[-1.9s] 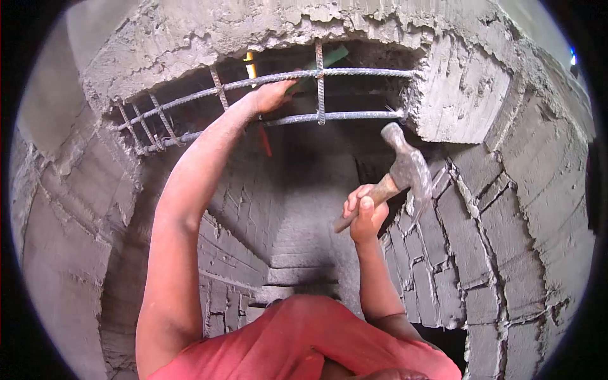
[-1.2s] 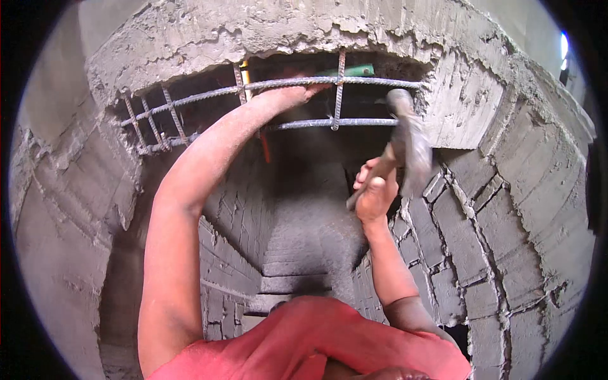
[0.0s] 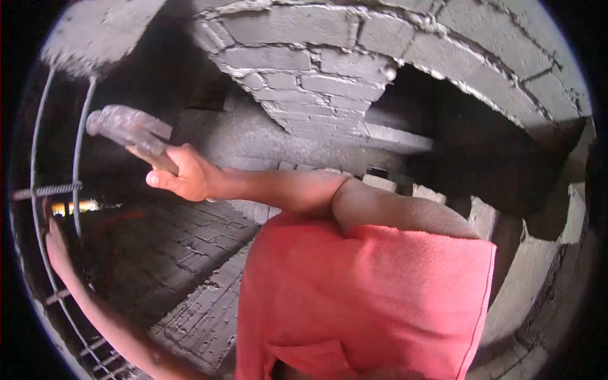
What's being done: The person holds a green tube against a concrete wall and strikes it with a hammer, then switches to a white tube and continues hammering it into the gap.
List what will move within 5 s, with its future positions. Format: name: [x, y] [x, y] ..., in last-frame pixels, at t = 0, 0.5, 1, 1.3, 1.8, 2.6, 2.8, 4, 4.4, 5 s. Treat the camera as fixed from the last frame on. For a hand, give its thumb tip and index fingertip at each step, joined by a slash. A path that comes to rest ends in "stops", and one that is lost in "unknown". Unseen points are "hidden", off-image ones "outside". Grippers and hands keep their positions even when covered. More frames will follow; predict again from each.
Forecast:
claw hammer with wooden handle: [147, 152] [191, 104] [190, 132] [171, 164] [134, 177] [158, 181] [160, 185] [88, 134] [103, 140] [36, 119]
green tube: hidden hidden hidden [49, 181] [41, 178] [44, 183] [45, 185] [43, 206] [41, 170] [29, 160]
left hand: [55, 230]/[51, 217] [63, 235]/[64, 235] [64, 237]/[65, 235] [59, 221]/[59, 224] [55, 196]/[56, 200] [56, 194]/[59, 203] [56, 197]/[56, 202] [54, 224]/[58, 226] [52, 187]/[54, 170] [41, 181]/[37, 172]
right hand: [149, 180]/[153, 164] [176, 151]/[186, 147] [180, 163]/[191, 164] [166, 195]/[178, 188] [138, 205]/[146, 202] [158, 205]/[170, 202] [165, 206]/[175, 202] [79, 178]/[80, 167] [90, 177]/[104, 170] unknown

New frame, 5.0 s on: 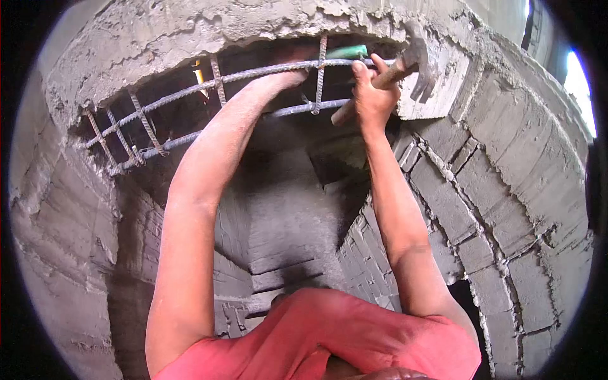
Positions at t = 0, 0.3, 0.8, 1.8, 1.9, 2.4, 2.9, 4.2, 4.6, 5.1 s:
claw hammer with wooden handle: [389, 77] [392, 65] [385, 67] [390, 103] [421, 118] [444, 132] [403, 126] [421, 127] [395, 109] [421, 122]
left hand: [306, 62]/[310, 55] [303, 62]/[317, 47] [301, 58]/[309, 42] [286, 65]/[282, 58] [289, 58]/[284, 50] [294, 63]/[292, 55] [299, 68]/[295, 61] [295, 64]/[293, 55] [299, 59]/[295, 50] [301, 59]/[296, 53]
right hand: [358, 63]/[372, 57] [368, 54]/[371, 51] [363, 54]/[362, 54] [391, 110]/[372, 113] [425, 128]/[397, 117] [443, 143]/[416, 124] [409, 140]/[386, 129] [422, 142]/[396, 122] [400, 109]/[378, 115] [424, 130]/[398, 120]

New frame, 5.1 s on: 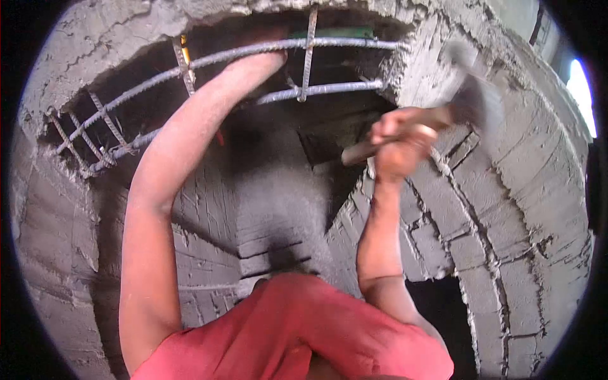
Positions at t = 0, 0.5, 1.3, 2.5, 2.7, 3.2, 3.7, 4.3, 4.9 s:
claw hammer with wooden handle: [429, 122] [469, 155] [424, 108] [385, 93] [494, 232] [493, 231] [462, 194] [375, 107] [436, 116]
green tube: [331, 34] [333, 35] [328, 41] stops
left hand: [287, 38]/[282, 30] [283, 57]/[279, 52] [284, 63]/[284, 65] [286, 68]/[283, 70] [290, 65]/[284, 68] [287, 68]/[284, 68] [289, 66]/[286, 68] [289, 75]/[287, 78] [291, 69]/[293, 71]
right hand: [433, 133]/[401, 116] [470, 171]/[440, 136] [418, 111]/[395, 108] [387, 115]/[383, 111] [484, 259]/[483, 188] [487, 243]/[480, 188] [464, 199]/[456, 150] [367, 98]/[360, 116] [429, 115]/[408, 110]

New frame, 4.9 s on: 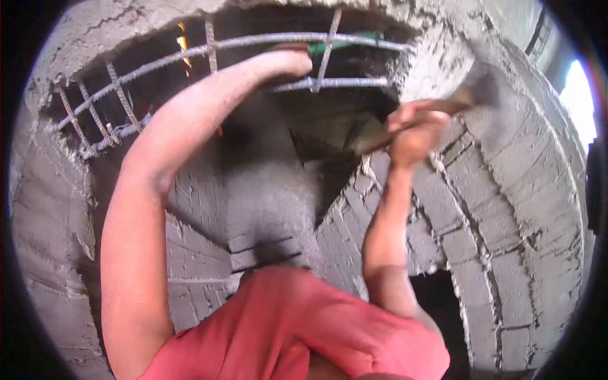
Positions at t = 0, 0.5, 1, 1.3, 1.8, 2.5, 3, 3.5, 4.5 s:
claw hammer with wooden handle: [442, 110] [431, 111] [418, 99] [519, 212] [508, 162] [404, 89] [433, 91] [420, 90] [421, 130]
green tube: [342, 42] [340, 42] [339, 43] [340, 43] [337, 42] [327, 40] [320, 38] [315, 34] [312, 32]
left hand: [304, 61]/[305, 64] [301, 62]/[300, 64] [301, 63]/[299, 65] [299, 63]/[298, 63] [299, 59]/[295, 57] [299, 54]/[286, 51] [282, 54]/[275, 49] [280, 39]/[273, 33] [275, 59]/[261, 59]
right hand: [437, 109]/[417, 104] [425, 106]/[402, 113] [410, 99]/[393, 106] [509, 251]/[517, 189] [515, 179]/[500, 134] [403, 87]/[391, 97] [430, 90]/[409, 97] [425, 84]/[407, 95] [417, 132]/[399, 138]

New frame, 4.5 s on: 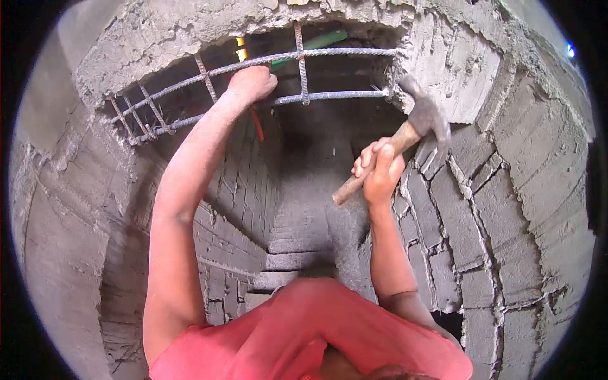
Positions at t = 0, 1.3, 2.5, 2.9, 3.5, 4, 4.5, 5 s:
claw hammer with wooden handle: [400, 141] [361, 126] [354, 132] [346, 128] [350, 130] [355, 129] stops
green tube: [304, 49] [295, 56] [289, 59] [289, 58] [293, 55] [285, 61] [271, 64] [271, 65]
left hand: [269, 78]/[262, 78] [281, 77]/[270, 69] [283, 76]/[275, 73] [280, 74]/[270, 78] [285, 75]/[267, 78] [271, 75]/[260, 71] [244, 79]/[242, 67] [240, 78]/[233, 72]
right hand: [391, 143]/[375, 150] [363, 119]/[352, 130] [350, 121]/[348, 134] [337, 125]/[341, 132] [342, 127]/[342, 138] [347, 128]/[347, 137] unknown

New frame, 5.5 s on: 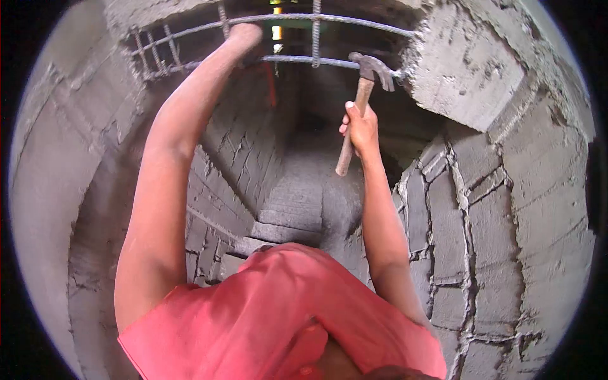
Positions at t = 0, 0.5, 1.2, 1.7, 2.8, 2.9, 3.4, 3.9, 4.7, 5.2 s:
claw hammer with wooden handle: [360, 103] [356, 103] [366, 130] [396, 85] [467, 129] [452, 125] [415, 138] [417, 82] [464, 123] [491, 150]
green tube: [290, 25] [295, 26] [339, 34] [347, 46] [391, 123] [385, 127] [387, 56] [384, 51] [387, 50] [390, 52]
left hand: [257, 31]/[256, 29] [262, 31]/[262, 26] [299, 35]/[302, 35] [324, 30]/[326, 29] [364, 148]/[362, 114] [367, 149]/[366, 126] [375, 73]/[374, 77] [373, 67]/[374, 80] [377, 69]/[372, 79] [380, 72]/[374, 84]
right hand: [349, 101]/[349, 109] [345, 97]/[344, 102] [353, 120]/[349, 125] [372, 65]/[395, 68] [435, 107]/[449, 102] [418, 106]/[431, 101] [423, 145]/[404, 129] [394, 81]/[400, 75] [462, 147]/[441, 89] [506, 213]/[491, 100]

